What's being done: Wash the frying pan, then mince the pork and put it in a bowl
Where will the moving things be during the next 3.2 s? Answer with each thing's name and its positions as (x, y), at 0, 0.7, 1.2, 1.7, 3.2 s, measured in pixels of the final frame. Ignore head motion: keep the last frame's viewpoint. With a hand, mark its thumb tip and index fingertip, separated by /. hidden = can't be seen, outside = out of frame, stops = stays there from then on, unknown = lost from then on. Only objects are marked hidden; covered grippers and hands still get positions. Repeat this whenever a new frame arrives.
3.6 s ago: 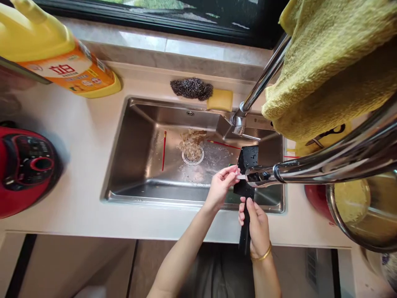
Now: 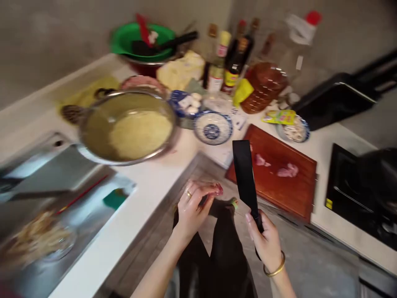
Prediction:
black cleaver: (246, 184) (313, 184) (302, 179) hidden (296, 179)
raw pork chunk: (217, 190) (285, 173) stops
left hand: (211, 195)/(217, 191) (291, 175)/(280, 167) (284, 177)/(282, 174) (293, 175)/(292, 168) (266, 159)/(262, 158)
right hand: (245, 218)/(247, 219) (322, 206)/(316, 207) (311, 202)/(307, 205) unknown

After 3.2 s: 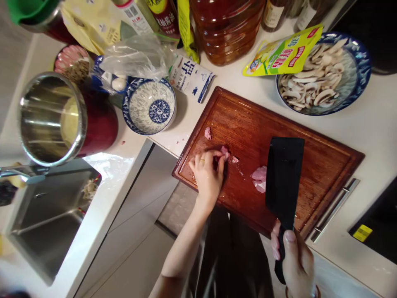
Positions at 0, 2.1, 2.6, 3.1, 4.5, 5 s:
black cleaver: (284, 190) (18, 194) (31, 198) (34, 224) (4, 179) outside
raw pork chunk: (224, 154) hidden (36, 219) (30, 217) (26, 202) (15, 210)
right hand: (285, 231)/(274, 234) (17, 217)/(35, 218) (26, 214)/(41, 207) (29, 212)/(37, 205) (13, 206)/(27, 200) (2, 214)/(15, 207)

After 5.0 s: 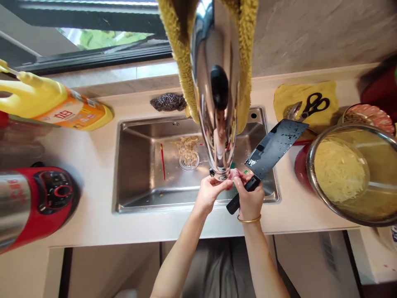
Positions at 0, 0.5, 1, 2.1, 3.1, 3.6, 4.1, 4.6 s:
black cleaver: (271, 154) (278, 159) (257, 152) (250, 154) (254, 158) (271, 158) (284, 162) (352, 220)
raw pork chunk: (233, 175) (232, 180) (229, 171) (218, 178) (218, 177) (235, 174) (245, 188) (272, 201)
left hand: (233, 182)/(231, 178) (229, 174)/(231, 176) (226, 146)/(224, 139) (217, 169)/(217, 169) (217, 174)/(215, 171) unknown
right hand: (236, 178)/(245, 179) (242, 180)/(252, 183) (226, 170)/(235, 171) (222, 173)/(230, 175) (225, 169)/(233, 174) (236, 174)/(245, 177) (251, 187)/(257, 191) (333, 272)/(331, 266)

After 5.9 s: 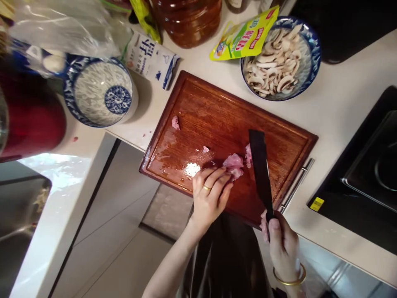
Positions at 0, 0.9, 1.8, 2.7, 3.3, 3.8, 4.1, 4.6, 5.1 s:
black cleaver: (262, 175) (266, 174) (259, 165) (267, 168) (266, 164) (266, 156) (264, 164) (265, 162) (269, 155)
raw pork chunk: (235, 174) (217, 175) stops
left hand: (231, 185)/(231, 176) (259, 165)/(266, 162) (256, 165)/(261, 165) (254, 166)/(262, 158) (256, 165)/(262, 160) (255, 165)/(263, 158) (254, 166)/(262, 159) (255, 164)/(261, 159) (254, 166)/(263, 156)
right hand: (272, 221)/(262, 217) (285, 212)/(276, 208) (278, 200)/(271, 197) (287, 201)/(279, 199) (289, 198)/(278, 200) (286, 190)/(276, 188) (289, 201)/(278, 201) (284, 196)/(274, 197) (288, 192)/(275, 194)

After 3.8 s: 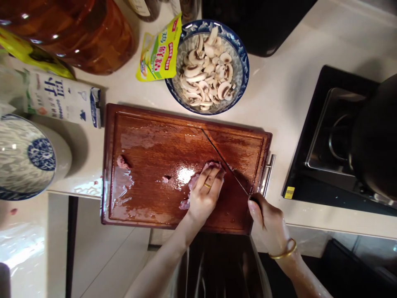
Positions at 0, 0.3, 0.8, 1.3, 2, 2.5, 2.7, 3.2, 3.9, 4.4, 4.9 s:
black cleaver: (229, 167) (229, 175) (230, 173) (230, 166) (224, 173) (226, 174) (228, 173) (222, 162) (225, 182) (239, 163) (224, 179)
left hand: (220, 181)/(224, 172) (219, 182)/(223, 174) (219, 180)/(224, 173) (219, 182)/(223, 171) (219, 180)/(225, 175) (219, 182)/(225, 176) (220, 180)/(225, 175) (220, 180)/(224, 173) (217, 181)/(222, 180) (220, 185)/(225, 176) (219, 183)/(223, 178)
right hand: (250, 202)/(245, 197) (254, 212)/(249, 210) (249, 208)/(244, 207) (250, 204)/(244, 204) (246, 207)/(244, 204) (249, 209)/(245, 207) (251, 208)/(246, 206) (242, 194)/(237, 193) (245, 217)/(246, 211) (259, 204)/(251, 203) (246, 213)/(243, 212)

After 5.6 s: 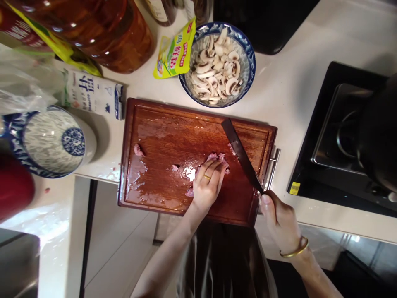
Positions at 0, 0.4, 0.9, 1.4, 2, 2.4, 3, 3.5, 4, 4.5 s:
black cleaver: (244, 160) (228, 172) (230, 172) (234, 160) (228, 169) (232, 156) (232, 174) (228, 153) (226, 169) (218, 147)
right hand: (263, 198)/(257, 202) (247, 205)/(245, 203) (246, 202)/(244, 203) (250, 192)/(246, 195) (244, 199)/(242, 199) (246, 189)/(242, 194) (245, 206)/(242, 205) (244, 187)/(238, 192) (244, 202)/(240, 207) (236, 180)/(232, 184)

